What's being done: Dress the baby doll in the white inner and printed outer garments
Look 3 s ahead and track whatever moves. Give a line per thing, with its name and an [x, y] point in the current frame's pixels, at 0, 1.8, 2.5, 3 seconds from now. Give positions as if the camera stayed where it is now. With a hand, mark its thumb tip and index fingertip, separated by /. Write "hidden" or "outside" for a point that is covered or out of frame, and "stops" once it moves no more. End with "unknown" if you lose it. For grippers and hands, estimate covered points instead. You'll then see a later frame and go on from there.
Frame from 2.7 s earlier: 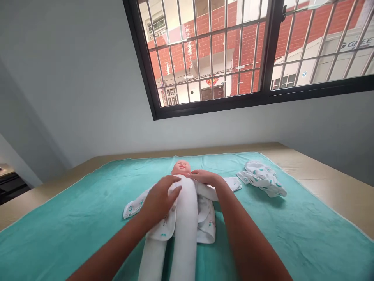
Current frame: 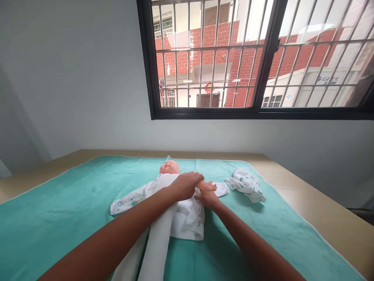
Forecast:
baby doll with white cloth body: [168, 191] [167, 209] [141, 198] [141, 198]
printed white baby shirt: [186, 212] [184, 196] [148, 203] [146, 195]
left hand: [194, 186]/[197, 187] [187, 176]/[186, 178] [168, 178]/[174, 175] [155, 190]/[160, 185]
right hand: [197, 198]/[196, 186] [189, 225]/[175, 211] [153, 242]/[136, 239] [161, 237]/[151, 224]

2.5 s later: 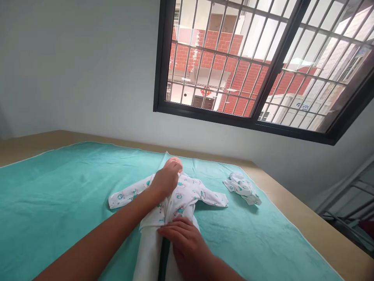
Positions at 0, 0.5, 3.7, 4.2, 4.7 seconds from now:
printed white baby shirt: [175, 199] [171, 191] [169, 185] stops
printed white baby pants: [242, 188] [242, 188] [200, 254] [198, 253] [197, 257]
left hand: [178, 174]/[183, 171] [165, 185]/[170, 180] [198, 192]/[200, 180] [198, 191]/[198, 193] [192, 191]/[194, 191]
right hand: [173, 240]/[156, 237] [175, 234]/[168, 221] [217, 207]/[201, 200] [208, 216]/[197, 213] [203, 217]/[194, 220]

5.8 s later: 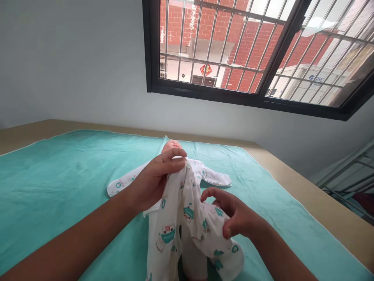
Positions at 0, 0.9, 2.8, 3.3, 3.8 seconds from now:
printed white baby pants: [188, 222] [206, 229] [199, 235] [200, 221] [200, 219]
left hand: [186, 159]/[188, 158] [209, 185]/[213, 199] [210, 236]/[213, 216] [209, 178]/[213, 174] [211, 240]/[216, 210]
right hand: [226, 238]/[202, 201] [245, 182]/[212, 189] [225, 205]/[197, 203] [225, 203]/[197, 192] [224, 190]/[200, 191]

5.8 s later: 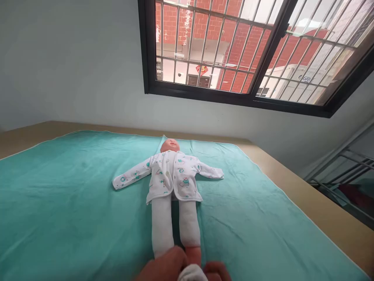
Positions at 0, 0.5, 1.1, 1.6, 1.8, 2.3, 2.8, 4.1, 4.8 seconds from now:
printed white baby pants: hidden outside [199, 262] [180, 248] [173, 243] [171, 232] [178, 219] [177, 228] [175, 228]

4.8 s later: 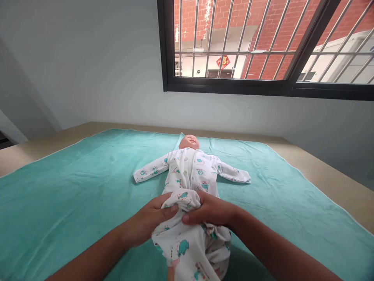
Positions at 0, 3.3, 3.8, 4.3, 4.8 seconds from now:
printed white baby shirt: [191, 170] [191, 170] [191, 170] [191, 170] [204, 165]
printed white baby pants: [190, 238] hidden hidden [180, 256] [164, 234]

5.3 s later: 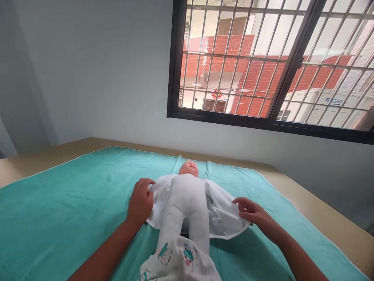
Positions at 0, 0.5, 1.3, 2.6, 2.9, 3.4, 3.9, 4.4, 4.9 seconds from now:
printed white baby shirt: [210, 205] [225, 202] stops
printed white baby pants: [178, 263] [178, 263] [199, 252] [206, 273] outside [196, 278] [194, 265] [192, 265] [193, 250]
left hand: [149, 191]/[155, 186] [178, 213]/[181, 216] [194, 261]/[182, 249] [194, 245]/[188, 228] [190, 255]/[186, 238] [159, 256]/[165, 242] [172, 216]/[169, 216] [175, 209]/[169, 215] [175, 191]/[171, 196]
right hand: [242, 210]/[236, 204] [206, 232]/[213, 240] [202, 223]/[210, 233] [197, 258]/[194, 260] [195, 271]/[201, 261] [214, 251]/[218, 248] [215, 236]/[215, 233] [215, 231]/[215, 230] [211, 199]/[213, 203]

